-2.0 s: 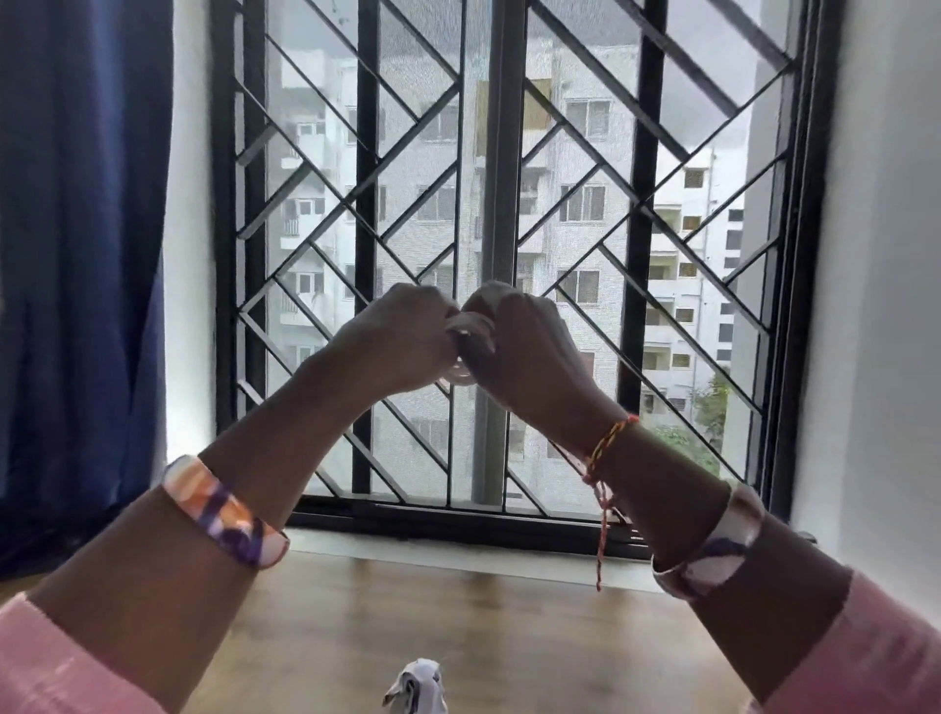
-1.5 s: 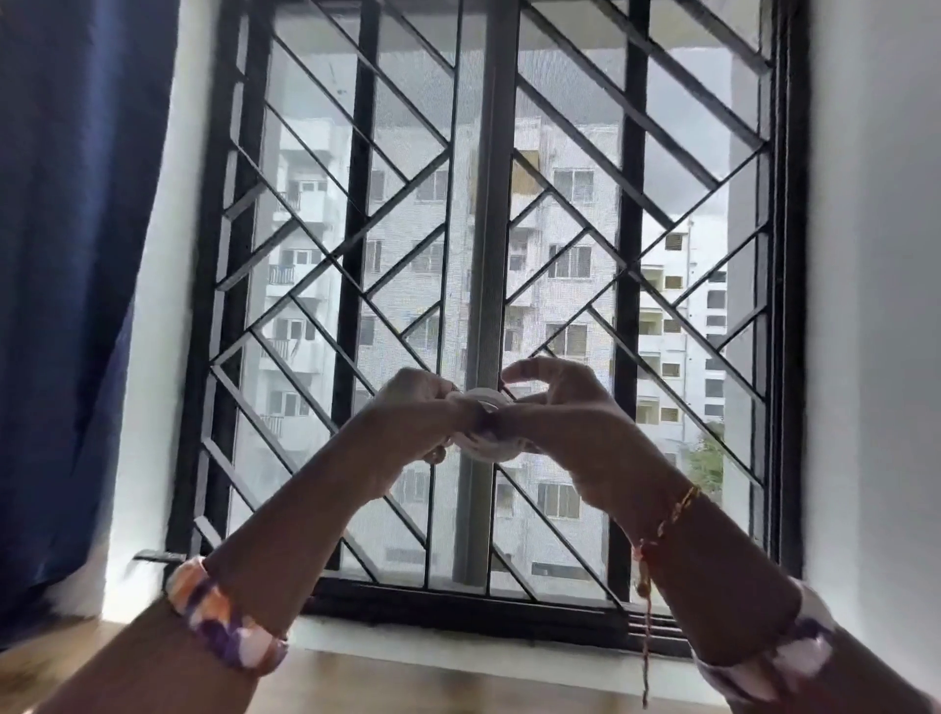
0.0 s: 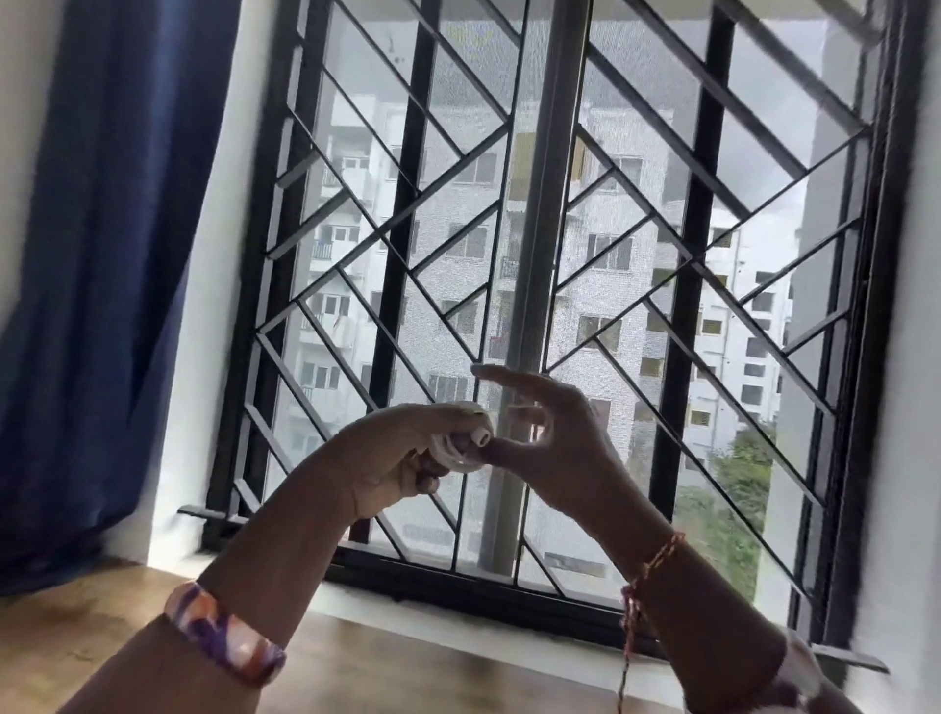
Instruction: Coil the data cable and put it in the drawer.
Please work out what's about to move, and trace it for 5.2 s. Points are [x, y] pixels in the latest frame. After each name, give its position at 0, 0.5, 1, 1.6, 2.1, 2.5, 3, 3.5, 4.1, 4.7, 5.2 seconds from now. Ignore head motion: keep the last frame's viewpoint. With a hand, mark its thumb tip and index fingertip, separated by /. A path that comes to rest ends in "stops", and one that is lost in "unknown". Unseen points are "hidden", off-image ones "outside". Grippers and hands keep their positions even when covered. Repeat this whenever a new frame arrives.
coiled white data cable: [459, 439] [466, 423] [475, 426] [375, 621] outside hidden hidden hidden hidden hidden hidden
left hand: [496, 446]/[487, 446] [501, 385]/[491, 418] [480, 419]/[481, 411] [397, 603]/[433, 603] outside unknown
right hand: [467, 446]/[468, 367] [475, 386]/[469, 362] [513, 364]/[511, 391] [430, 544]/[429, 548] outside outside outside outside unknown

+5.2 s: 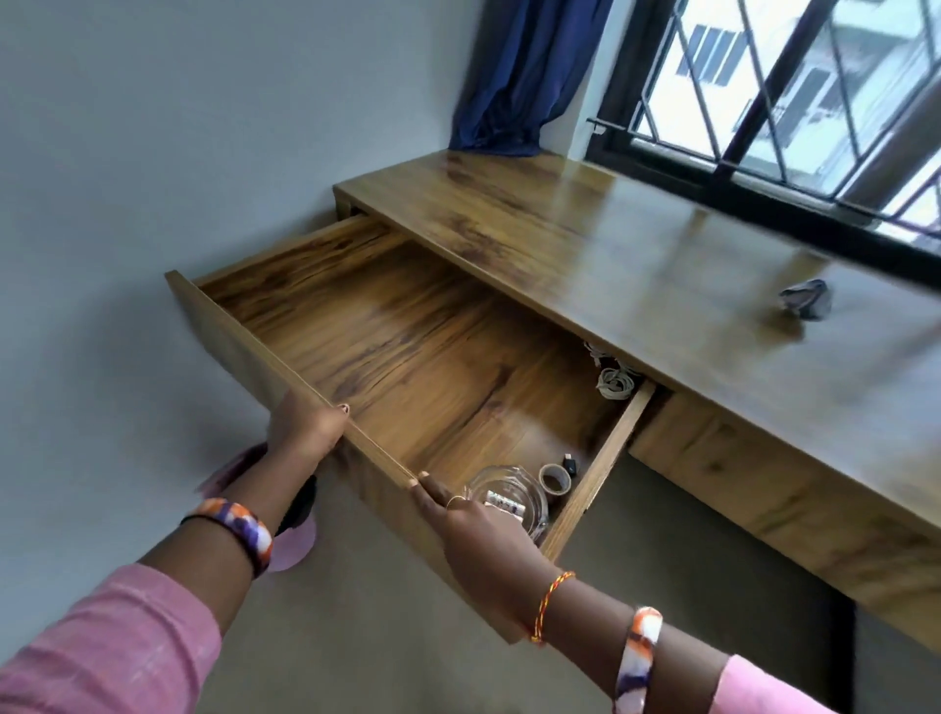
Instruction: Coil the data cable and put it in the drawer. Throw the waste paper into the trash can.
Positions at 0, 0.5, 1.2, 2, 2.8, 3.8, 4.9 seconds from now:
wooden drawer: [419, 386] [446, 334] [461, 318] [471, 316] [439, 289] stops
crumpled paper ball: [806, 299] [806, 299] [806, 299] [806, 299] [806, 299] [806, 299] [719, 420]
crumpled paper ball: outside outside outside outside outside hidden [804, 426]
left hand: [345, 407]/[318, 415] [515, 419]/[535, 328] [545, 385]/[574, 300] [554, 330]/[570, 314] [572, 342]/[584, 308] [852, 316]/[858, 289] [849, 402]/[818, 409]
right hand: [460, 526]/[410, 469] [573, 448]/[533, 397] [589, 403]/[633, 334] [624, 382]/[621, 354] [620, 394]/[615, 364] outside [898, 353]/[892, 363]

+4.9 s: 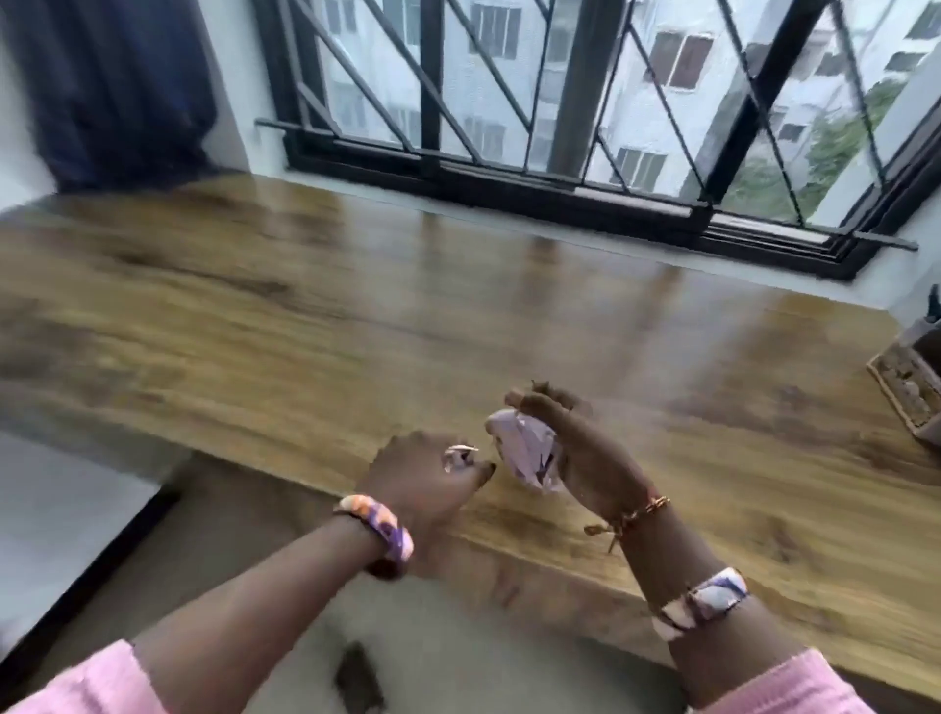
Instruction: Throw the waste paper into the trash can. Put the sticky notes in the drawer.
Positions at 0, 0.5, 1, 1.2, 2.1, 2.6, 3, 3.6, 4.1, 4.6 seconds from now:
crumpled paper ball: [459, 458] outside outside outside stops
crumpled paper ball: [525, 448] [158, 477] outside outside stops
left hand: [492, 458]/[464, 478] outside outside outside unknown
right hand: [498, 400]/[510, 404] outside outside outside outside outside outside outside outside outside

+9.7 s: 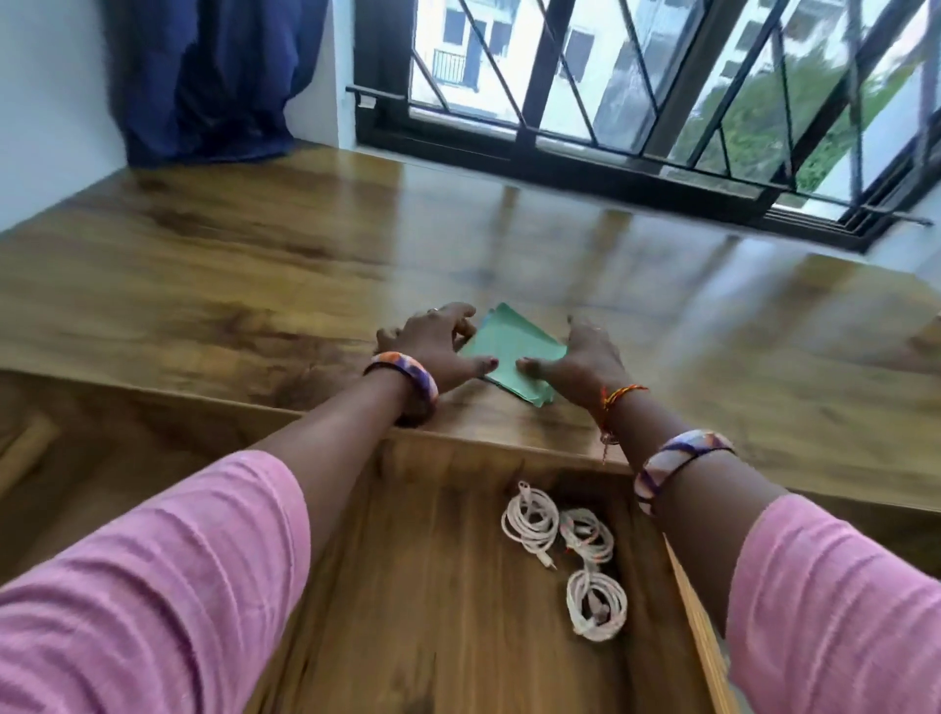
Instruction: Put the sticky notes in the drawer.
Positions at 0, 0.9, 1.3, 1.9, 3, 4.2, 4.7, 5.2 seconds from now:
wooden drawer: [368, 604] [368, 604] [368, 604] [368, 604] [368, 604] [368, 604] [368, 604] outside
blue sticky note pad: [454, 490] outside outside outside outside outside outside outside
green sticky note pad: [513, 353] outside outside outside outside outside outside outside
left hand: [496, 357]/[472, 308] outside outside outside outside outside outside unknown
right hand: [513, 361]/[561, 334] outside outside outside outside outside outside unknown

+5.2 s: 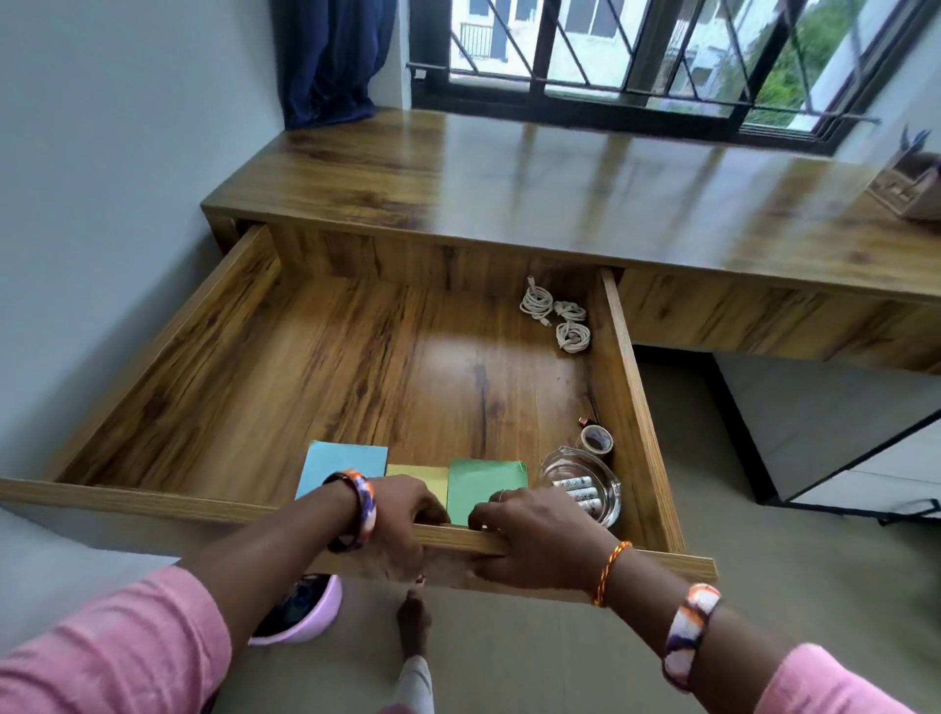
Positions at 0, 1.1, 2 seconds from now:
wooden drawer: [382, 405] [417, 278] [398, 241]
left hand: [426, 573]/[448, 541] [495, 326]/[483, 291] [491, 277]/[472, 251]
right hand: [467, 558]/[464, 520] [480, 340]/[482, 292] [488, 255]/[503, 242]

